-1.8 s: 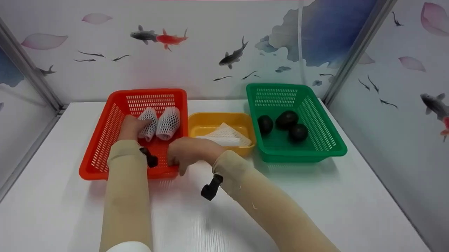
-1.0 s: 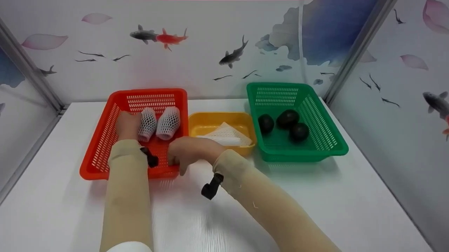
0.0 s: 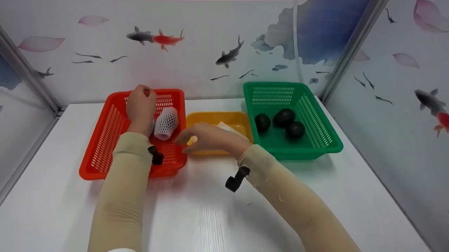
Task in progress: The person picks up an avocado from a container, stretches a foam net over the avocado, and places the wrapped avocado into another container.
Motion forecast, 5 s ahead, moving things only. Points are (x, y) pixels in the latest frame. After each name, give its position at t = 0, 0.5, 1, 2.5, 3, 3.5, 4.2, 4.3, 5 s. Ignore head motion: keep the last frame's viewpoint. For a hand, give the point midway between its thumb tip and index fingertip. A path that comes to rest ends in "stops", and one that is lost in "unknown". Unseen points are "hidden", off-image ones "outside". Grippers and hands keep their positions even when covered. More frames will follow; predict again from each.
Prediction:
left hand: (158, 92) (193, 94) (238, 119) (275, 153) stops
right hand: (183, 150) (214, 131) (249, 120) (293, 125) (294, 127) (293, 130) (293, 131) (293, 130) (292, 134)

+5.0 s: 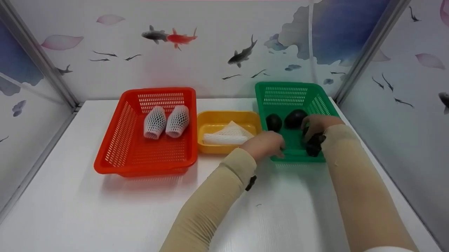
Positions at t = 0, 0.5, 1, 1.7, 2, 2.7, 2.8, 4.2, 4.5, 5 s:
dark avocado: (312, 136) (308, 132) (299, 129) (275, 128) (269, 129) (247, 147) (245, 148) (237, 161) (236, 163) (234, 168)
left hand: (286, 154) (286, 154) (285, 139) (274, 130) (267, 131) (246, 148) (244, 150) (231, 160) (232, 164) (231, 168)
right hand: (304, 135) (300, 128) (293, 122) (271, 118) (267, 120) (253, 145) (252, 149) (243, 163) (243, 164) (243, 169)

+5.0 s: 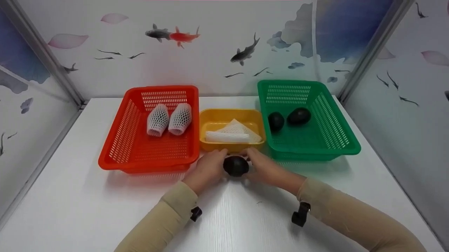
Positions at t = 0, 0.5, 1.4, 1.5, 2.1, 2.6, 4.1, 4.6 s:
white foam net sleeve: (227, 137) (227, 137) (227, 137) (227, 137) (227, 137) (227, 137) (233, 156) (229, 161)
left hand: (233, 166) (234, 169) (236, 164) (236, 165) (236, 166) (238, 155) (231, 149) (228, 153)
right hand: (245, 166) (245, 167) (245, 164) (244, 165) (243, 160) (246, 146) (246, 140) (247, 142)

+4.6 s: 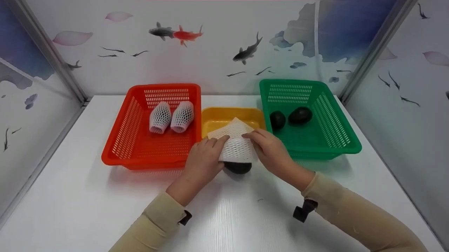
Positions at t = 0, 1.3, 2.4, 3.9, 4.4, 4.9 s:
dark avocado: (239, 165) (238, 164) (247, 162) (258, 155) (253, 156) (248, 158)
white foam net sleeve: (235, 150) (224, 149) (222, 149) (236, 157) stops
left hand: (230, 150) (215, 153) (215, 150) (227, 158) (231, 160) (236, 163)
right hand: (249, 140) (245, 164) (251, 163) (264, 157) (259, 157) (255, 159)

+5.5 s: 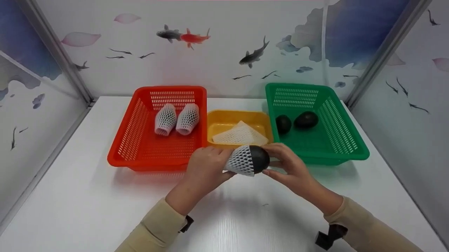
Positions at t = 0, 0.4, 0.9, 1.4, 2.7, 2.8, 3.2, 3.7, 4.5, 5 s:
dark avocado: (251, 160) (250, 160) (246, 162) (244, 160) (243, 158) (244, 158) (241, 158) (243, 158) (245, 154) (244, 148)
white foam net sleeve: (239, 160) (240, 162) (242, 162) (243, 160) (247, 158) (247, 158) (245, 158) (247, 158) (245, 152) (244, 147)
left hand: (240, 164) (244, 162) (247, 161) (248, 160) (249, 156) (249, 156) (248, 158) (247, 159) (242, 143) (242, 145)

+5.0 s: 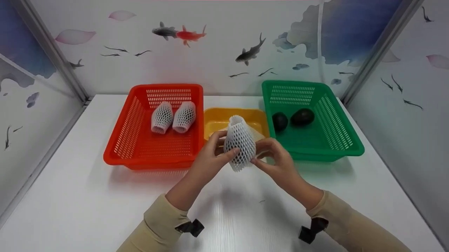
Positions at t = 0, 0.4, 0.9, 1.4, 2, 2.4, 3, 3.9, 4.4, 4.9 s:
dark avocado: (240, 145) (224, 144) (192, 122) (176, 115) (157, 110) (152, 106) (143, 109) (149, 110) (149, 113) (149, 114)
white foam net sleeve: (240, 143) (224, 142) (192, 120) (176, 113) (157, 109) (152, 104) (143, 107) (149, 109) (150, 111) (150, 114)
left hand: (239, 142) (228, 142) (196, 119) (178, 113) (159, 108) (156, 104) (146, 108) (154, 112) (154, 114) (156, 116)
right hand: (255, 153) (240, 154) (204, 162) (192, 165) stops

